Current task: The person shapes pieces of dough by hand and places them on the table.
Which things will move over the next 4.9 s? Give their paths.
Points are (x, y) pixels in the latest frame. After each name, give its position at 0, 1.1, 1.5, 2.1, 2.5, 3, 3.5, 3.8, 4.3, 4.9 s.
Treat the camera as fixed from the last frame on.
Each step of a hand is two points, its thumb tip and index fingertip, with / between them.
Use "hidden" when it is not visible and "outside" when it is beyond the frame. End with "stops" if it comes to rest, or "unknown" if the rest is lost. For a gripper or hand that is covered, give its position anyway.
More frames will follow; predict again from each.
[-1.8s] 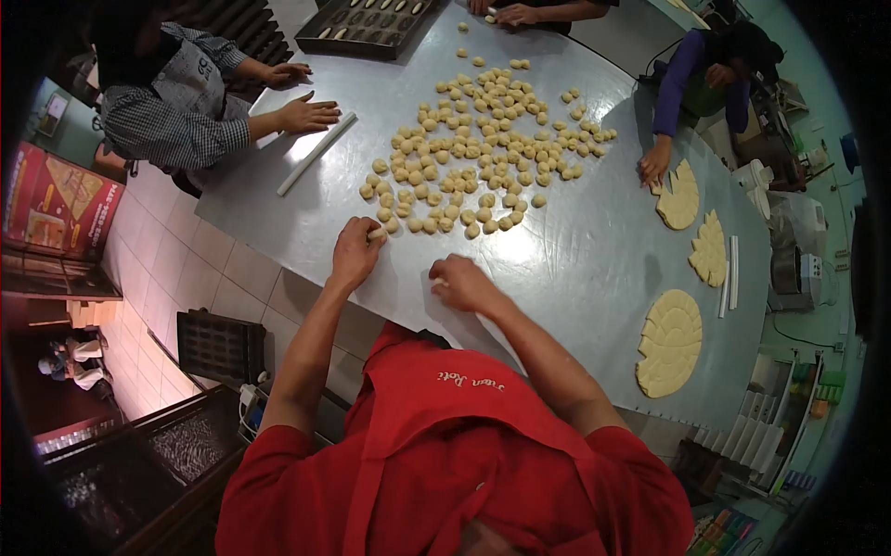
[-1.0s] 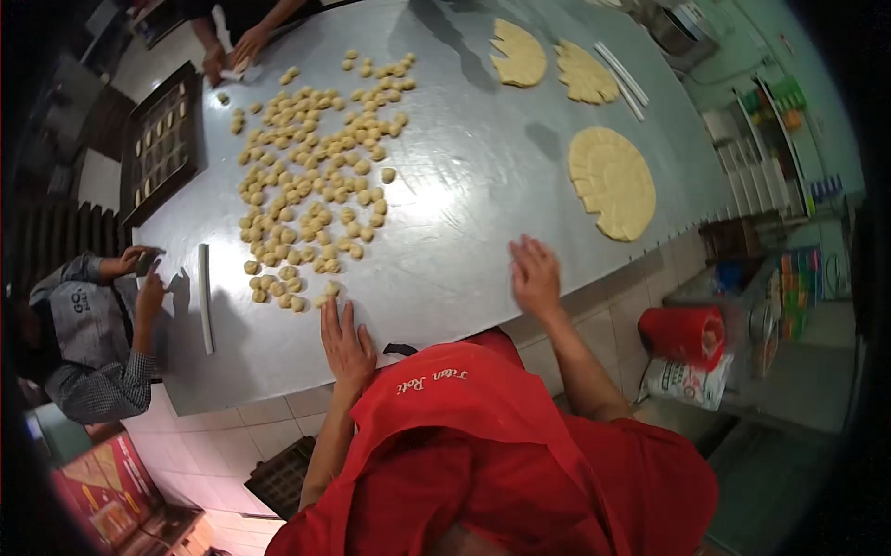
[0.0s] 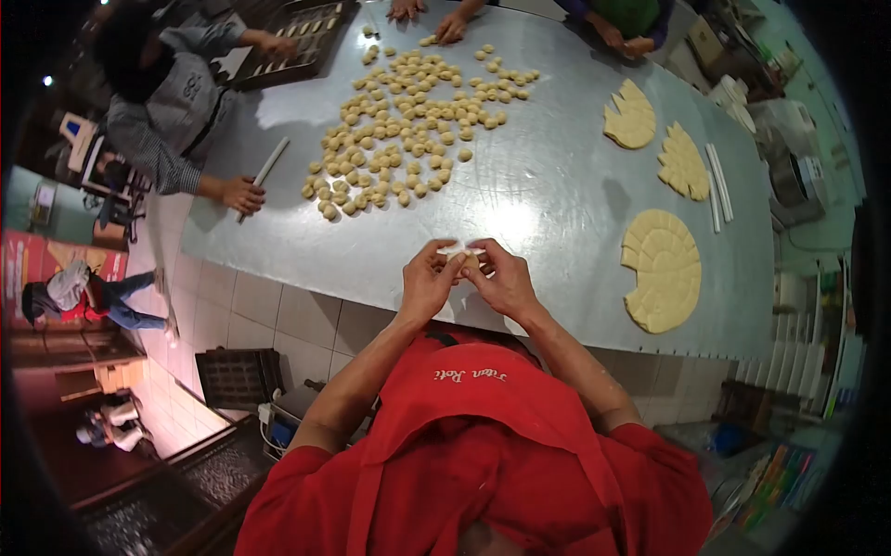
dough piece: (462, 253) (520, 267) (537, 271) (350, 83) hidden hidden hidden hidden hidden hidden
dough piece: hidden hidden hidden hidden hidden (628, 251) (474, 252) (484, 256) (548, 270) (495, 254)
left hand: (460, 251)/(462, 249) (478, 249)/(489, 234) (430, 271)/(429, 257) (333, 252)/(328, 232) (339, 253)/(336, 233) (338, 251)/(334, 232) (462, 239)/(467, 242) (474, 229)/(470, 248) (400, 274)/(395, 268) (408, 267)/(405, 248)
right hand: (467, 264)/(470, 249) (500, 266)/(500, 261) (531, 272)/(536, 264) (357, 147)/(380, 115) (460, 257)/(469, 241) (627, 244)/(630, 258) (470, 254)/(473, 240) (478, 257)/(477, 250) (538, 270)/(538, 261) (491, 256)/(493, 243)

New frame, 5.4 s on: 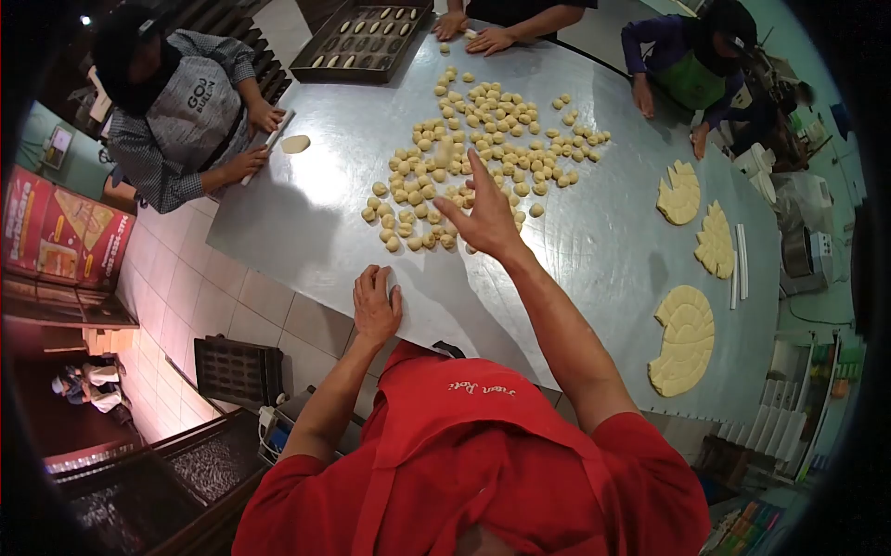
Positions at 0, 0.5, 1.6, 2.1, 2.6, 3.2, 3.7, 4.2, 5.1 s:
dough piece: hidden hidden (536, 314) (538, 325) (488, 268) (417, 191) hidden hidden hidden
dough piece: hidden hidden hidden hidden hidden hidden hidden (659, 301) (540, 364)
left hand: (395, 290)/(388, 268) (400, 289)/(395, 268) (532, 291)/(524, 302) (431, 292)/(422, 285) (443, 279)/(455, 265) (386, 284)/(381, 264) (389, 284)/(386, 265) (407, 293)/(403, 274) (510, 297)/(497, 308)
right hand: (445, 203)/(461, 169) (582, 307)/(590, 298) (534, 318)/(536, 306) (536, 326)/(540, 323) (530, 297)/(531, 292) (412, 220)/(429, 193) (560, 317)/(568, 306) (656, 292)/(663, 285) (537, 345)/(524, 342)

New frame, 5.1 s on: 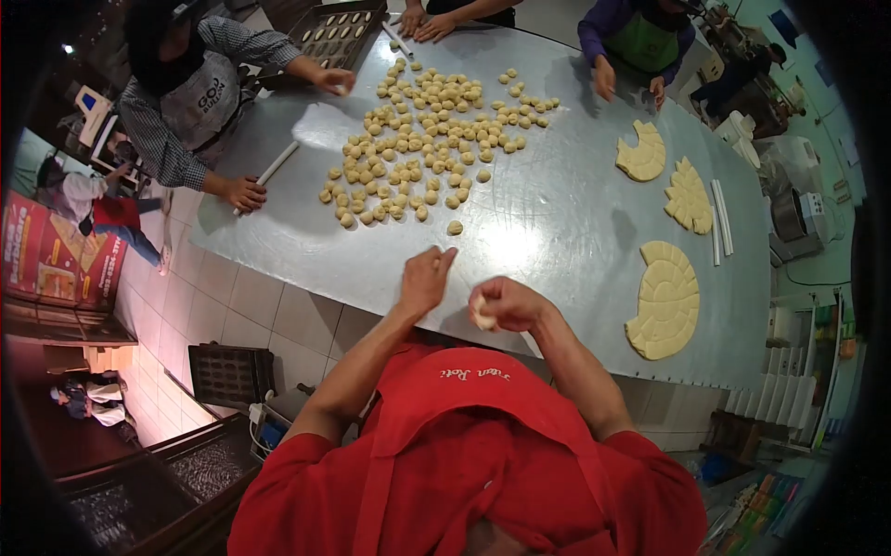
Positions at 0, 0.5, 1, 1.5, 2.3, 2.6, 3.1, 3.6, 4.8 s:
small dough ball: (455, 228) (455, 228) (455, 228) (449, 217) (439, 201) hidden hidden hidden hidden
dough piece: (483, 314) (436, 292) (398, 274) (382, 161) hidden hidden hidden hidden hidden
dough piece: hidden hidden hidden hidden hidden (630, 328) (561, 317) (492, 281) hidden
left hand: (451, 252)/(443, 267) (436, 269)/(449, 255) (352, 259)/(344, 235) (329, 250)/(323, 231) (439, 203)/(442, 186) (412, 160)/(412, 134) (522, 297)/(525, 292) (495, 259)/(487, 274) (383, 253)/(384, 243)
right hand: (476, 293)/(465, 292) (459, 297)/(454, 291) (393, 286)/(394, 263) (363, 170)/(384, 147) (530, 314)/(533, 303) (608, 333)/(620, 326) (577, 306)/(568, 303) (495, 288)/(492, 273) (504, 256)/(502, 249)

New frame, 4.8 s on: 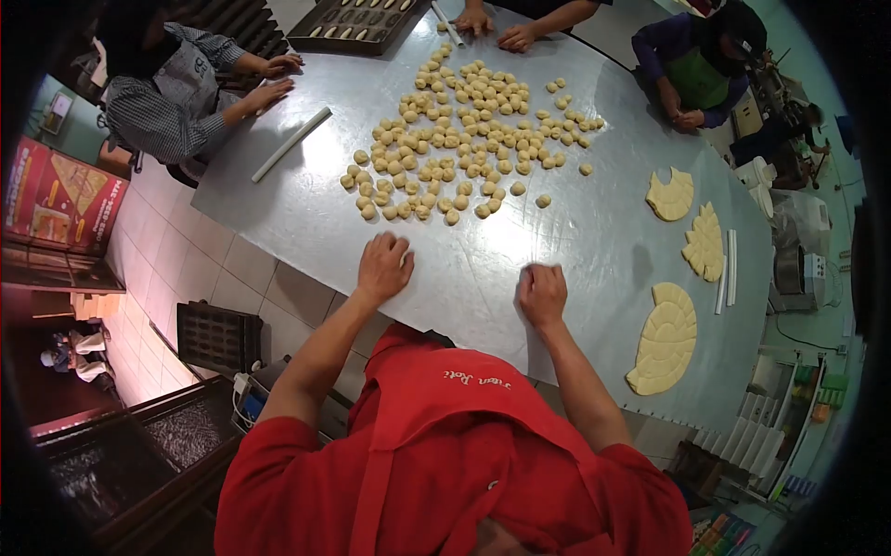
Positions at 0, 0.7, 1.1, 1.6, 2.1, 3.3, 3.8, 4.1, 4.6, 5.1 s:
dough piece: hidden (365, 212) (335, 210) stops
dough piece: hidden hidden (642, 379) (531, 300) (509, 293) (410, 304) (353, 224) stops
dough piece: hidden hidden hidden hidden hidden hidden hidden hidden (644, 379) (536, 313)
left hand: (404, 255)/(407, 246) (374, 226)/(365, 202) (452, 248)/(454, 235) (539, 293)/(538, 286) (515, 275)/(502, 292) (412, 302)/(412, 290) (377, 240)/(377, 221) (440, 219)/(438, 213) (471, 266)/(475, 255) (538, 305)/(536, 293)
right hand: (527, 279)/(526, 271) (536, 299)/(549, 285) (634, 377)/(645, 379) (534, 313)/(537, 295) (509, 302)/(504, 293) (498, 306)/(506, 297) (458, 289)/(469, 269) (529, 326)/(540, 316) (645, 377)/(644, 387) (531, 320)/(534, 301)

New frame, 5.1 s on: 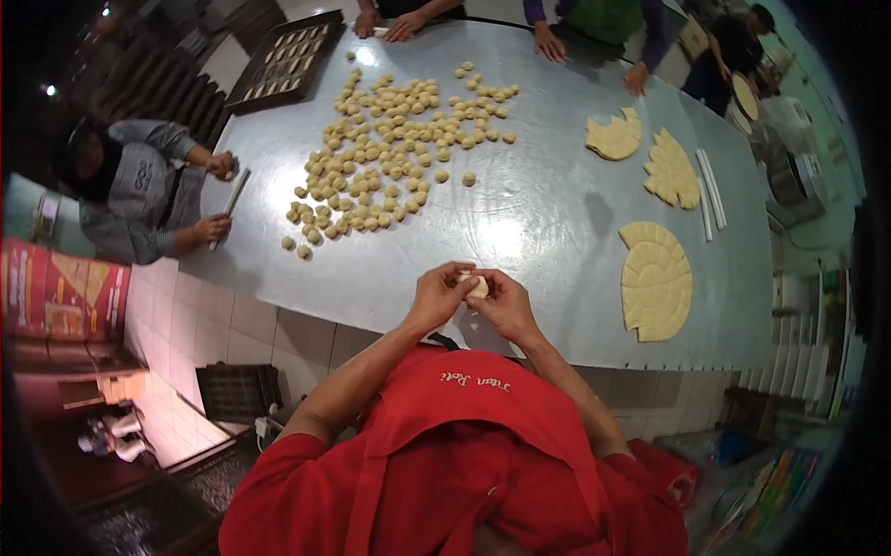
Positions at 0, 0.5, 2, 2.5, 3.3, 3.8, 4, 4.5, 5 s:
dough piece: (475, 286) (422, 288) hidden hidden hidden hidden hidden hidden hidden
dough piece: hidden hidden hidden hidden (493, 300) (424, 280) (413, 282) hidden hidden
left hand: (473, 277)/(473, 267) (405, 264)/(412, 283) (292, 238)/(283, 220) (336, 237)/(336, 219) (483, 287)/(488, 282) (412, 263)/(412, 277) (397, 263)/(398, 278) (379, 299)/(383, 286) (337, 289)/(331, 267)
right hand: (468, 294)/(469, 274) (417, 289)/(412, 279) (340, 268)/(345, 244) (593, 323)/(612, 329) (496, 301)/(498, 285) (420, 283)/(417, 272) (408, 286)/(401, 285) (440, 312)/(435, 303) (421, 280)/(423, 271)

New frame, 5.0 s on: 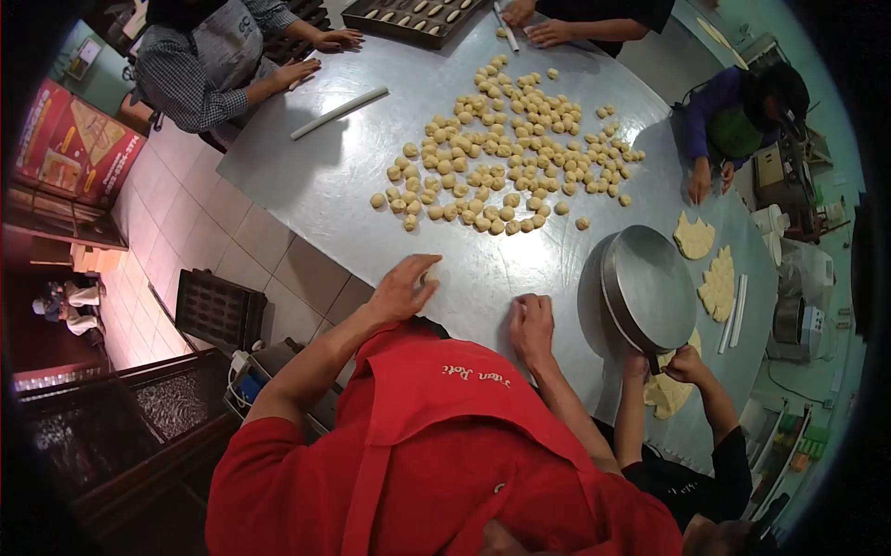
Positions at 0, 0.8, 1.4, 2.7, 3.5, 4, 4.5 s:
dough piece: hidden hidden hidden (506, 307) (524, 350) (477, 318) (436, 290)
left hand: (435, 283)/(438, 259) (381, 208)/(378, 191) (383, 234)/(379, 205) (496, 297)/(500, 285) (479, 270)/(463, 269) (486, 268)/(500, 256) (390, 251)/(386, 224)
right hand: (514, 304)/(520, 295) (470, 270)/(480, 244) (574, 349)/(585, 345) (529, 298)/(512, 293) (515, 356)/(514, 352) (544, 298)/(543, 292) (430, 290)/(433, 273)

